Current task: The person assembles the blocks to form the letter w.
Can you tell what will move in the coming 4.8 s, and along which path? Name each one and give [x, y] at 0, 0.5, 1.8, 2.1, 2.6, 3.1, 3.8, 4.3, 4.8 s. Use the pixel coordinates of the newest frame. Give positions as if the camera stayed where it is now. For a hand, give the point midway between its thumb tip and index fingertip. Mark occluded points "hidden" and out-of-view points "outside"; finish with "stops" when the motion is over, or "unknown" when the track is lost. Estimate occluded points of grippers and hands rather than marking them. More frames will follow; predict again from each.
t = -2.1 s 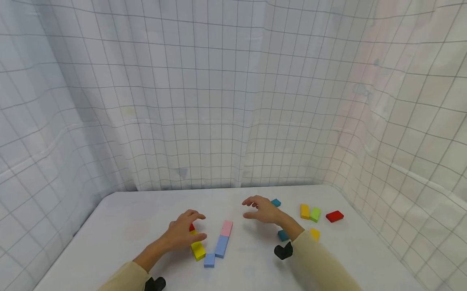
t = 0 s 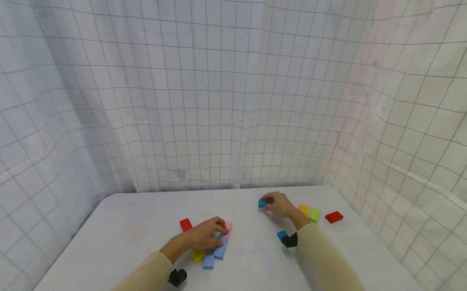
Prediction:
small teal square block: [263, 204] [248, 207] [234, 218] stops
right hand: [255, 204] [241, 206] [226, 218] [227, 219] [227, 220] [227, 221] [237, 216] [249, 215] [265, 210]

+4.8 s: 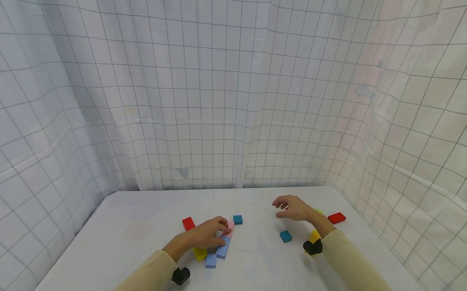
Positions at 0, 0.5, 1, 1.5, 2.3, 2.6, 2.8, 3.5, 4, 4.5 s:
orange-yellow rectangular block: [306, 213] [306, 213] [306, 213] [306, 212] [286, 209] [280, 210] [276, 211] [262, 219] [256, 225] [249, 231]
right hand: [267, 210] [282, 207] [294, 209] [296, 213] [277, 210] [270, 211] [267, 212] [252, 220] [245, 225] [239, 230]

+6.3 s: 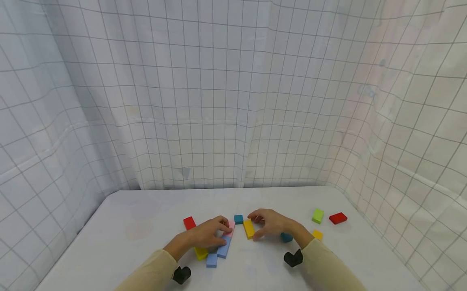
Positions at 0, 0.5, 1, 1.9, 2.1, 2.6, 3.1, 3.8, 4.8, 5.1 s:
lime green rectangular block: [318, 216] [318, 216] [318, 216] [318, 216] [317, 214] [316, 214] [309, 212] [283, 216] [258, 242] [255, 246]
right hand: [242, 227] [255, 218] [272, 210] [304, 212] [308, 215] [305, 215] [296, 213] [271, 215] [246, 242] [243, 248]

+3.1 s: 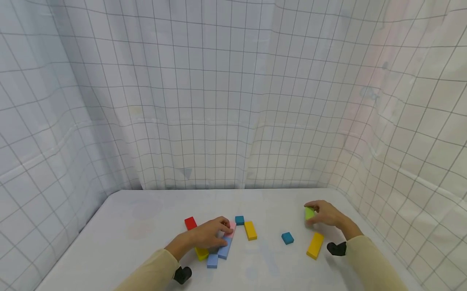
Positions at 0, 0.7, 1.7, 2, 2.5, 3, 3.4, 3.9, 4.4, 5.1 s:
lime green rectangular block: [310, 213] [284, 217] [259, 242] [256, 247] stops
left hand: [223, 239] [223, 239] [223, 239] [223, 239] [223, 239] [223, 239] [223, 239] [223, 239] [233, 234] [248, 238]
right hand: [297, 215] [272, 217] [247, 242] [244, 249] [247, 251] [247, 252] [246, 252] [247, 250] [265, 234] [278, 238]

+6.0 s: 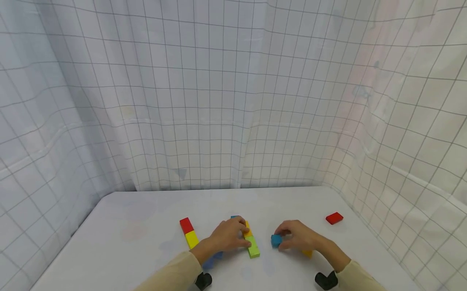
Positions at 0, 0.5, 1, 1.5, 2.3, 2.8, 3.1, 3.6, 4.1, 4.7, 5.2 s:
small teal square block: [277, 240] [270, 251] [265, 260] stops
orange-yellow rectangular block: [308, 253] [308, 253] [308, 253] [308, 253] [308, 253] [308, 253] [310, 243] [308, 241] [296, 238] [281, 238] [275, 241]
right hand: [268, 240] [261, 252] [258, 261] [256, 260] [264, 252] [294, 238] [301, 241] [300, 241] [288, 237] [272, 238] [264, 241]

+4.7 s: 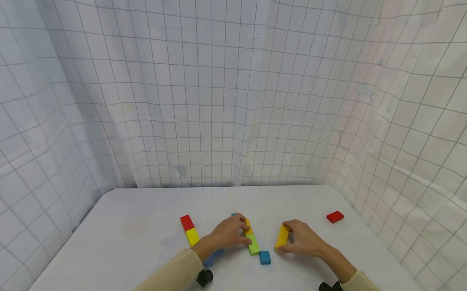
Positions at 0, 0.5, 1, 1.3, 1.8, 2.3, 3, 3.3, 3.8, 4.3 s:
right hand: [272, 236] [265, 239] [267, 239] [268, 240] [267, 239] [276, 230] [301, 214] [311, 212] [324, 214] [327, 214]

